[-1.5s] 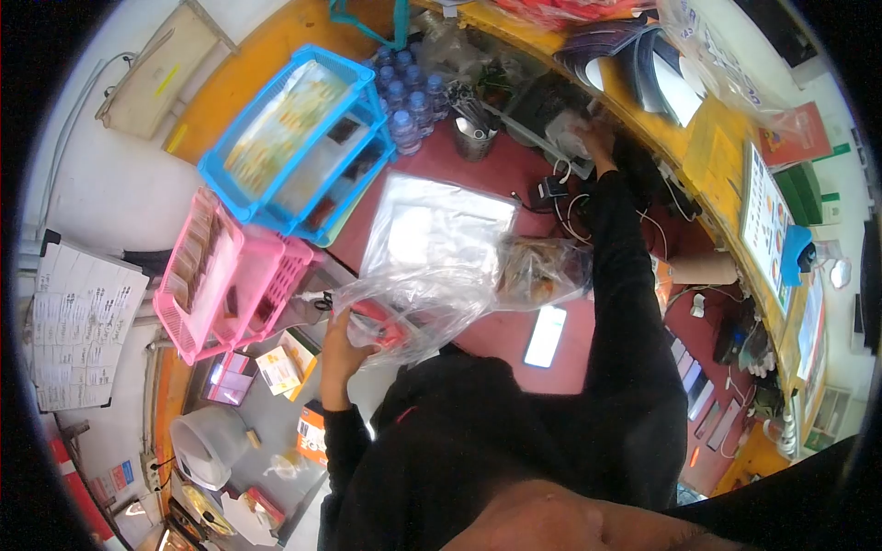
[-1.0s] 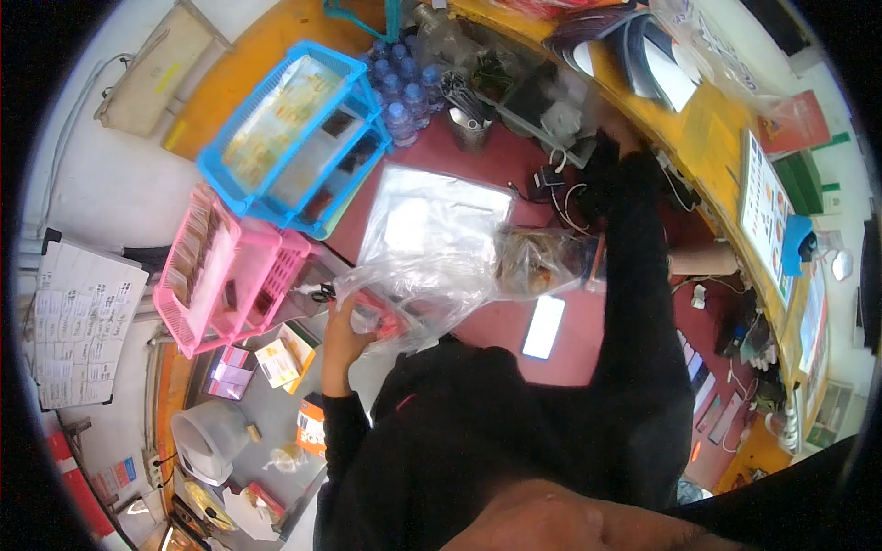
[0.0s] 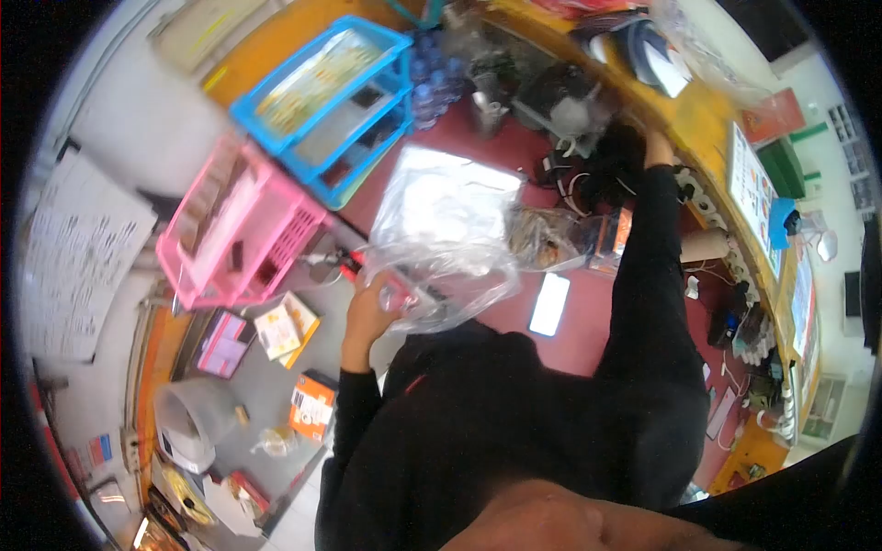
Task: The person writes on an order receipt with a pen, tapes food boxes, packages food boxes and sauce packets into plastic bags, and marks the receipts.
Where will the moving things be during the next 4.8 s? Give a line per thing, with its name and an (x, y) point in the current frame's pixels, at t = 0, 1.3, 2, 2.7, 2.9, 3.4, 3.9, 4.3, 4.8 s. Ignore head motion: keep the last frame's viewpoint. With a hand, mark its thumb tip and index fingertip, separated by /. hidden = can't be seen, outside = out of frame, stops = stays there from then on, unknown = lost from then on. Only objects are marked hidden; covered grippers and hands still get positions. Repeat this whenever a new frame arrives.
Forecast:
orange and blue food box: (311, 406) (241, 396) (347, 383) (337, 382) stops
clear plastic carrier bag: (438, 285) (341, 407) (339, 402) (326, 396) (326, 396) (326, 396) (326, 396) (326, 396) (330, 404)
left hand: (400, 314)/(387, 269) (346, 436)/(318, 418) (342, 441)/(289, 415) (268, 428)/(249, 408) (273, 419)/(252, 402) (273, 413)/(254, 396) (269, 424)/(250, 410) (268, 438)/(247, 425) (283, 465)/(259, 441)
right hand: (653, 105)/(647, 104) (262, 420)/(209, 398) (344, 389)/(307, 403) (371, 111)/(369, 110) (482, 60)/(485, 58) (467, 50)/(479, 47) (472, 32)/(475, 28) (219, 159)/(226, 143) (346, 428)/(341, 419)

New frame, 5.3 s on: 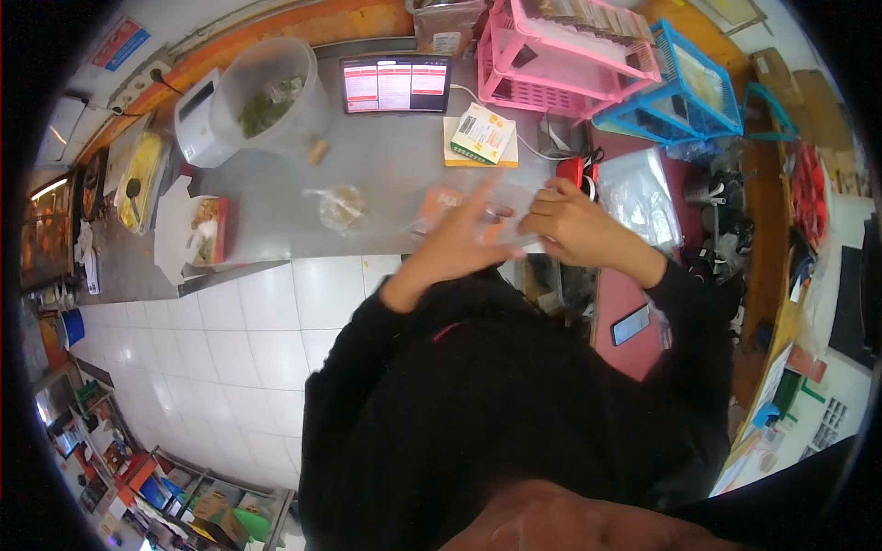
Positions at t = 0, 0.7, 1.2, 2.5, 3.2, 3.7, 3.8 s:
orange and blue food box: (459, 214) (435, 199) (466, 269) (467, 228) (468, 208) (466, 232) (465, 233)
clear plastic carrier bag: (480, 220) (460, 216) (557, 241) (465, 207) (478, 221) (474, 222) (470, 216)
left hand: (512, 241)/(507, 173) (550, 315)/(546, 246) (494, 271)/(496, 233) (477, 216)/(477, 217) (471, 227)/(474, 213) (474, 214)/(478, 205) (472, 214)/(470, 207)
right hand: (541, 246)/(531, 231) (449, 240)/(451, 219) (516, 233)/(495, 198) (552, 113)/(556, 118) (504, 175)/(501, 171) (489, 217)/(487, 210) (484, 219)/(484, 211)

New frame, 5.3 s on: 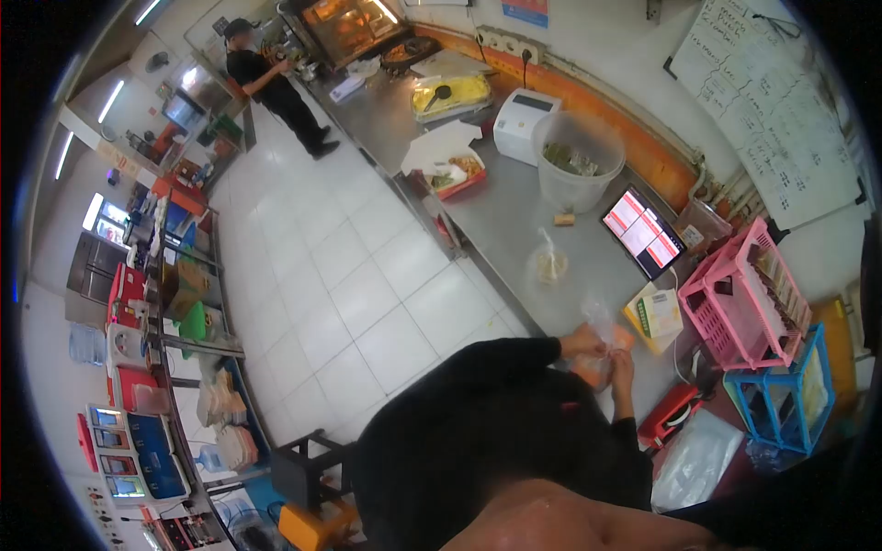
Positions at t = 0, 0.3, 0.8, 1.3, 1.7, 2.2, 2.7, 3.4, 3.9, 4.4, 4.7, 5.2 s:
orange and blue food box: (601, 358) (598, 358) (597, 356) (598, 352) (585, 336) (524, 286) (468, 199) (501, 206) (507, 196) (507, 196) (507, 196) (544, 268)
clear plastic carrier bag: (599, 340) (596, 339) (597, 343) (608, 341) (591, 335) (524, 288) (456, 196) (503, 197) (506, 208) (504, 214) (510, 224) (548, 266)
small knotted sauce bag: (549, 264) (549, 264) (549, 264) (549, 264) (549, 264) (546, 255) (555, 242) (550, 252) (552, 250) (545, 251) (549, 258) (581, 301)
left hand: (605, 350)/(606, 344) (605, 344)/(607, 334) (596, 346)/(597, 339) (614, 325)/(623, 313) (590, 324)/(593, 334) (507, 288)/(524, 307) (367, 138)/(386, 169) (521, 187)/(523, 170) (548, 231)/(543, 225) (548, 231)/(552, 233) (552, 261)/(552, 259) (589, 313)/(586, 312)
right hand: (616, 354)/(611, 357) (613, 347)/(610, 349) (606, 359)/(606, 359) (626, 334)/(631, 332) (611, 328)/(617, 321) (557, 277)/(549, 266) (490, 229)/(476, 217) (553, 275)/(546, 264) (554, 277)/(553, 266) (560, 252)/(560, 254) (564, 254)/(563, 254) (576, 329)/(599, 307)

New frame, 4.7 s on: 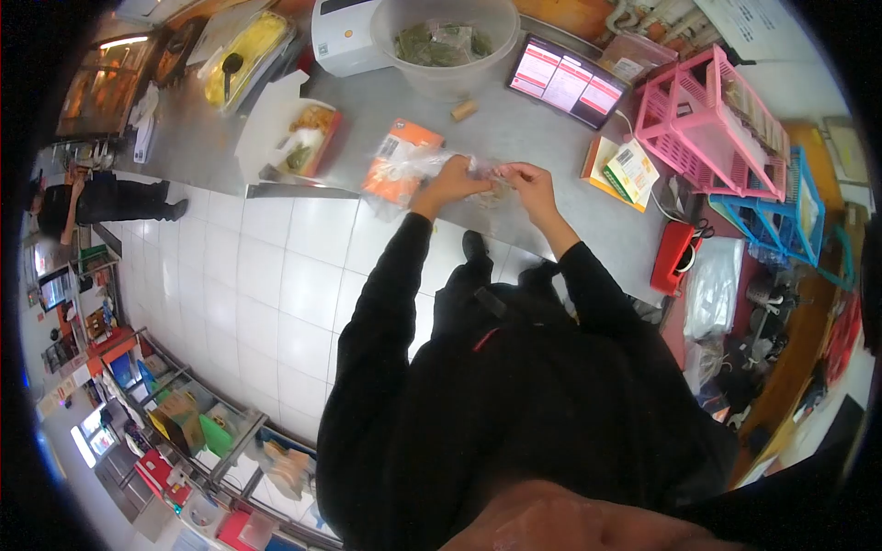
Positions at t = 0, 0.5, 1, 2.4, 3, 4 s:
orange and blue food box: (402, 163) (479, 185) (521, 207) stops
clear plastic carrier bag: (412, 165) (489, 193) (524, 203) (576, 217) (587, 222) (592, 227)
small knotted sauce bag: (487, 185) (553, 218) hidden (628, 230) (635, 239) (632, 242)
left hand: (489, 182)/(485, 176) (570, 229)/(563, 225) (602, 242)/(593, 236) (638, 246)/(626, 249) (634, 231)/(638, 234) (627, 245)/(626, 236)
right hand: (503, 170)/(499, 168) (561, 250)/(571, 206) (566, 247)/(581, 215) (693, 181)/(695, 178) (697, 224)/(695, 218) (632, 237)/(631, 234)

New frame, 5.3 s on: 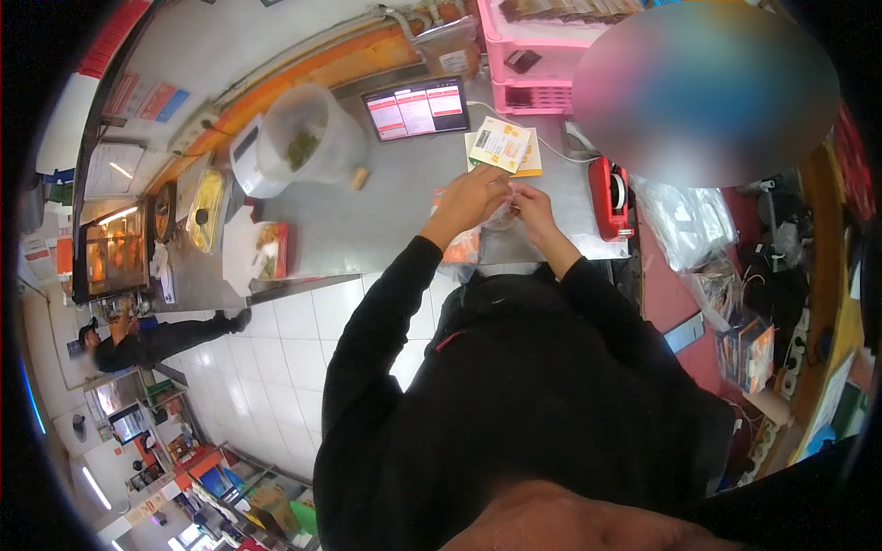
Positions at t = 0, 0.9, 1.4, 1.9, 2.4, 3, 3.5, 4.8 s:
orange and blue food box: (458, 231) (458, 231) (458, 231) (458, 231) (458, 231) (458, 231) (462, 228) (611, 303)
clear plastic carrier bag: (463, 227) (458, 223) (460, 225) (472, 231) (473, 226) (476, 225) (466, 235) (611, 303)
small knotted sauce bag: (499, 214) (498, 218) hidden hidden hidden (491, 207) hidden (622, 333)
left hand: (507, 199)/(508, 193) (501, 200)/(503, 203) (504, 204)/(497, 200) (521, 203)/(517, 197) (515, 203)/(507, 203) (509, 206)/(500, 190) (469, 234)/(459, 216) (630, 335)/(596, 324)
right hand: (509, 193)/(503, 186) (512, 195)/(520, 175) (517, 193)/(526, 175) (530, 195)/(545, 180) (534, 190)/(546, 183) (517, 190)/(513, 188) (489, 233)/(480, 217) (672, 344)/(693, 356)

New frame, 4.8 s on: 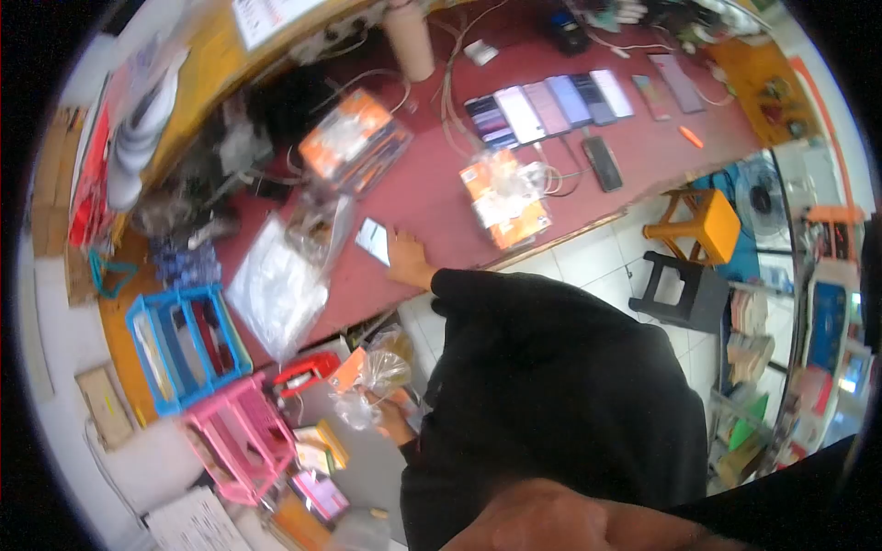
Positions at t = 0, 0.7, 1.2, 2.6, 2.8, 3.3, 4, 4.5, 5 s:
orange and blue food box: (367, 390) (383, 244) (389, 249) hidden hidden hidden hidden hidden hidden
clear plastic carrier bag: (362, 399) (379, 239) (386, 244) hidden hidden hidden hidden hidden hidden
small knotted sauce bag: (390, 361) (402, 200) (403, 191) hidden hidden hidden hidden hidden hidden
smartphone with lit white screen: (376, 241) (645, 89) (626, 88) hidden hidden hidden hidden hidden hidden
left hand: (372, 389)/(387, 401) (395, 243)/(359, 252) (433, 353)/(413, 373) (663, 412)/(663, 408) (689, 439)/(685, 435) (723, 399)/(727, 393) (754, 413)/(754, 410) (736, 447)/(735, 443) (738, 457)/(738, 453)
right hand: (388, 269)/(392, 225) (645, 105)/(662, 85) (652, 105)/(666, 96) (614, 486)/(611, 500) (582, 414)/(578, 418) (629, 499)/(625, 502) (785, 464)/(785, 463) (785, 450)/(785, 450) (787, 453)/(786, 453)

